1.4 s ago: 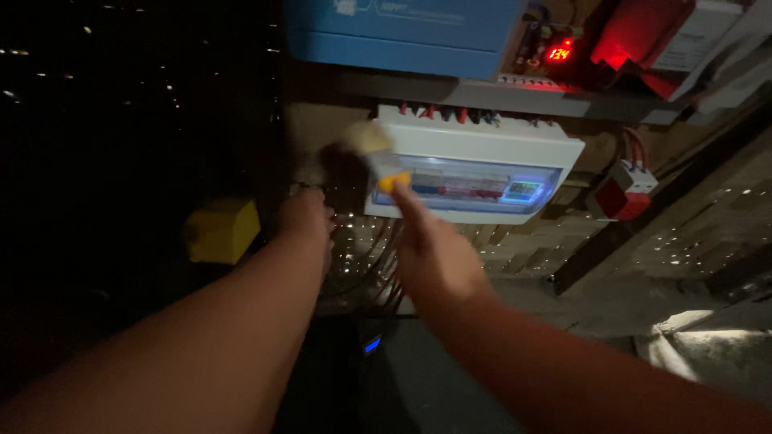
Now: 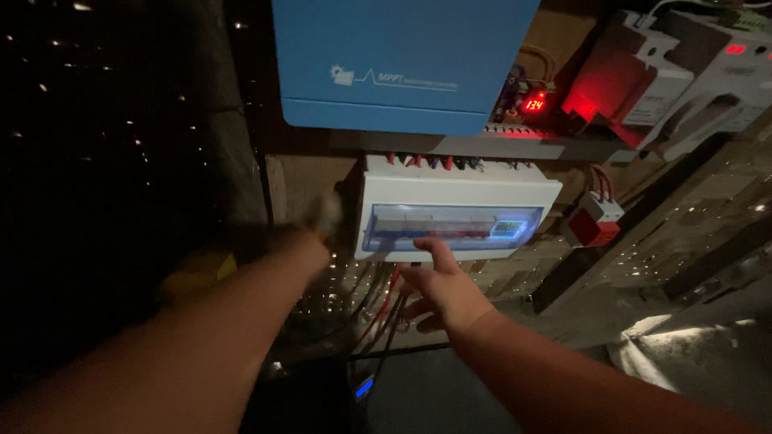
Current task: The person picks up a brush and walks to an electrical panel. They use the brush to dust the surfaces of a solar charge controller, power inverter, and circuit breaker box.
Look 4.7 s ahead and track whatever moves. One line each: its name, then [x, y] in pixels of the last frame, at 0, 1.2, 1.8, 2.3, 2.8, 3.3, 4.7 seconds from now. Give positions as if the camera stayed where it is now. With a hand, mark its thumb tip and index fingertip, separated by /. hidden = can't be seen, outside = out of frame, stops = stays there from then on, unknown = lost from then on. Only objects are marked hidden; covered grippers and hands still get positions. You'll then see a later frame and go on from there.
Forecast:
paintbrush with yellow handle: [317, 233] [344, 209] [316, 232] [309, 211] [409, 295] [566, 276] [552, 247]
left hand: [327, 244]/[308, 232] [345, 224]/[328, 224] [326, 247]/[307, 248] [324, 238]/[307, 237] [427, 285]/[428, 302] [455, 234]/[449, 242] [466, 212]/[465, 210]
right hand: [402, 263]/[413, 247] [409, 232]/[400, 237] [426, 250]/[418, 244] [433, 254]/[421, 253] [439, 300]/[422, 325] [560, 291]/[545, 299] [571, 247]/[563, 258]

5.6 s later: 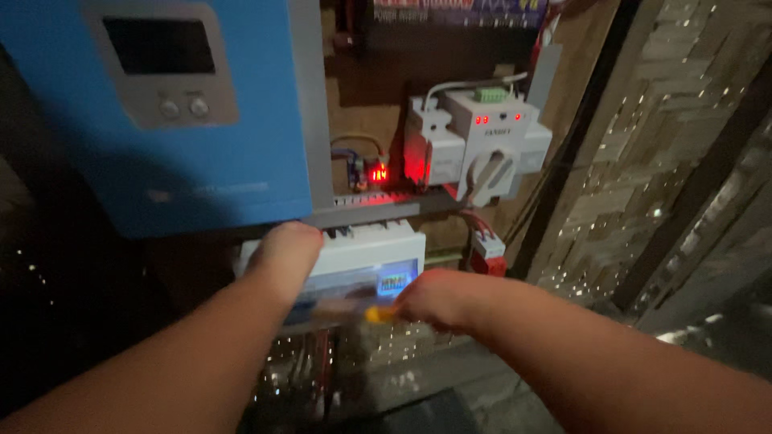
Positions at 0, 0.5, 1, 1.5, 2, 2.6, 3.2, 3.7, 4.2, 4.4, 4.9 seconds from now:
paintbrush with yellow handle: [380, 313] [298, 124] [310, 198] [325, 96] [325, 87] [274, 46] [166, 12] [177, 115] [250, 85] [258, 73] [454, 70]
left hand: [321, 250]/[319, 246] [233, 180]/[250, 184] [166, 144]/[179, 154] [243, 177]/[257, 187] [330, 197]/[348, 214] [341, 219]/[354, 232] [267, 198]/[286, 214] [290, 218]/[302, 238] [287, 171]/[311, 171] [314, 197]/[330, 198] [382, 206]/[384, 224]
right hand: [401, 309]/[391, 307] [339, 162]/[307, 133] [334, 199]/[300, 168] [332, 141]/[332, 78] [340, 147]/[349, 84] [277, 103]/[263, 15] [239, 79]/[207, 5] [238, 135]/[190, 81] [286, 137]/[252, 85] [305, 135]/[273, 75] [457, 106]/[454, 63]

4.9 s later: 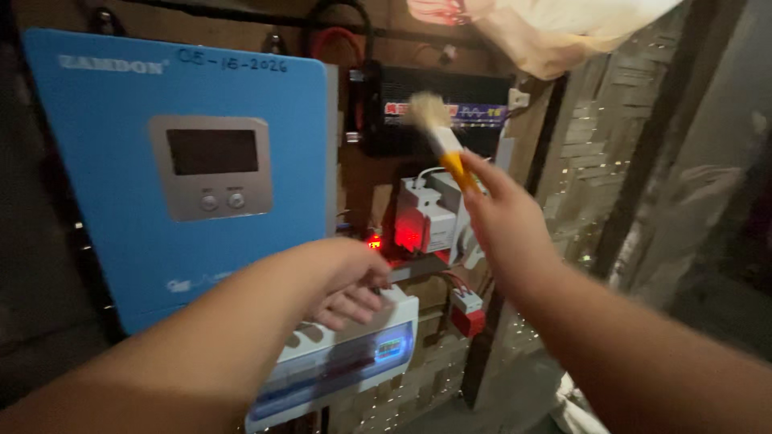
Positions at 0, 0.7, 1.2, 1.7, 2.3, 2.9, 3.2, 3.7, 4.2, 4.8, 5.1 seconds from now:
paintbrush with yellow handle: [454, 163] [430, 170] [453, 149] [488, 143] [436, 124] [519, 119] [499, 133] [523, 138] [482, 138] [528, 190] [484, 182]
left hand: [385, 274]/[382, 291] [423, 259]/[424, 281] [449, 240]/[454, 261] [462, 227]/[471, 253] [457, 224]/[459, 250] [458, 229]/[462, 256] [447, 219]/[455, 240] [422, 194]/[425, 204] [433, 193]/[437, 202] [407, 181]/[410, 187] [400, 181]/[404, 186]
right hand: [460, 190]/[451, 156] [465, 195]/[446, 176] [466, 164]/[444, 137] [506, 167]/[492, 138] [466, 155]/[442, 111] [527, 142]/[509, 114] [518, 152]/[497, 133] [524, 142]/[509, 132] [501, 164]/[482, 144] [531, 187]/[519, 194] [503, 201]/[487, 178]

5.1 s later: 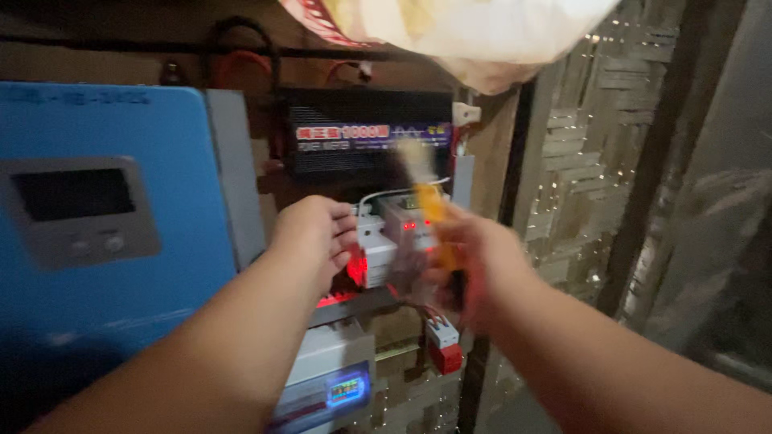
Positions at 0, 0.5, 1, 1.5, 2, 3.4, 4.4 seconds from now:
paintbrush with yellow handle: [432, 205] [483, 220] [417, 228] [395, 247] [447, 231] [485, 180] [521, 211]
left hand: [342, 206]/[350, 210] [349, 219]/[355, 222] [349, 215]/[355, 216] [320, 204]/[320, 209] [427, 252]/[435, 213] [388, 205]/[387, 204] [392, 229]/[389, 234]
right hand: [451, 227]/[438, 199] [479, 234]/[469, 207] [440, 248]/[410, 226] [424, 256]/[390, 258] [477, 212]/[429, 218] [535, 148]/[515, 159] [584, 200]/[560, 210]

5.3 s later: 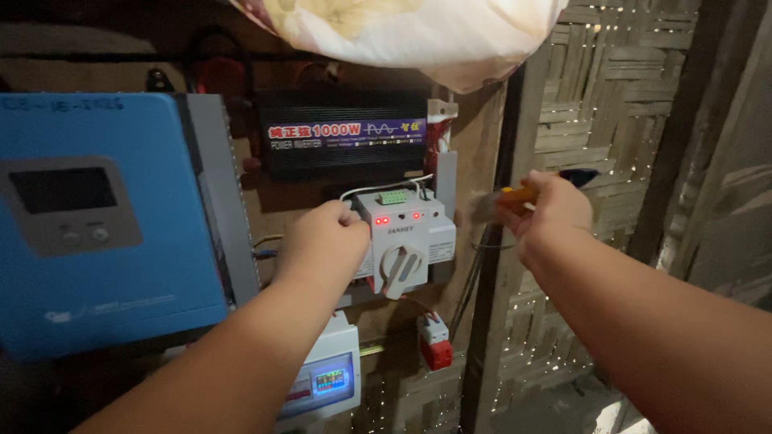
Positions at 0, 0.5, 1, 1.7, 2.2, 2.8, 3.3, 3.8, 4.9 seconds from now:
paintbrush with yellow handle: [519, 195] [464, 208] [490, 292] [357, 302] [384, 260] [431, 223] [384, 244] [459, 270] [518, 271]
left hand: [356, 228]/[354, 231] [338, 246]/[340, 248] [346, 257]/[344, 260] [338, 265]/[339, 266] [344, 266]/[341, 267] [339, 261]/[344, 266] [324, 244]/[332, 251] [334, 254]/[340, 255] [405, 255]/[409, 253]
right hand: [542, 172]/[527, 183] [532, 181]/[513, 193] [546, 269]/[530, 275] [362, 344]/[368, 324] [402, 259]/[394, 266] [482, 209]/[481, 210] [430, 215]/[434, 214] [504, 239]/[497, 245] [579, 252]/[561, 253]

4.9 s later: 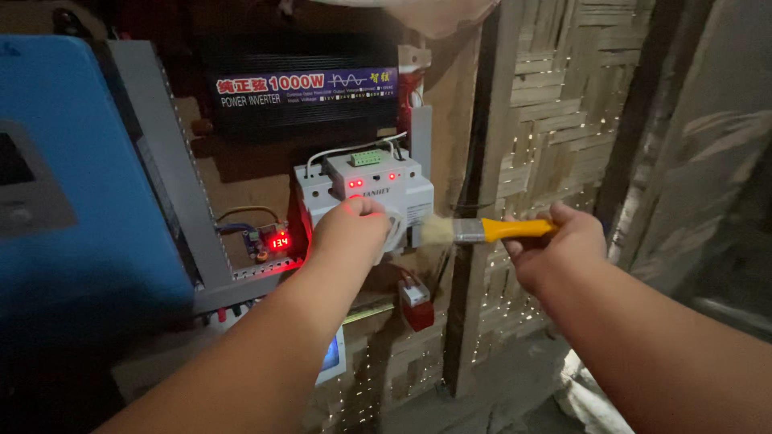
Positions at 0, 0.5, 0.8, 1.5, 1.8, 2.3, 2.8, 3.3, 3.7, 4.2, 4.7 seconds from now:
paintbrush with yellow handle: [497, 229] [493, 175] [520, 200] [485, 239] [470, 219] [487, 187] [506, 261] [417, 375] [350, 310] [358, 286] [277, 230]
left hand: [382, 220]/[387, 218] [367, 217]/[372, 216] [356, 207]/[352, 211] [353, 206]/[347, 212] [353, 207]/[344, 213] [353, 209]/[341, 216] [414, 254]/[416, 264] [404, 336]/[397, 335] [371, 316]/[337, 301] [322, 285]/[337, 288] [328, 212]/[324, 228]
right hand: [557, 207]/[539, 209] [565, 164]/[530, 168] [576, 189]/[556, 185] [550, 210]/[532, 211] [530, 209]/[513, 207] [538, 194]/[518, 192] [567, 237]/[549, 251] outside/[435, 391] outside/[365, 365] [397, 325]/[389, 285] [351, 306]/[335, 284]

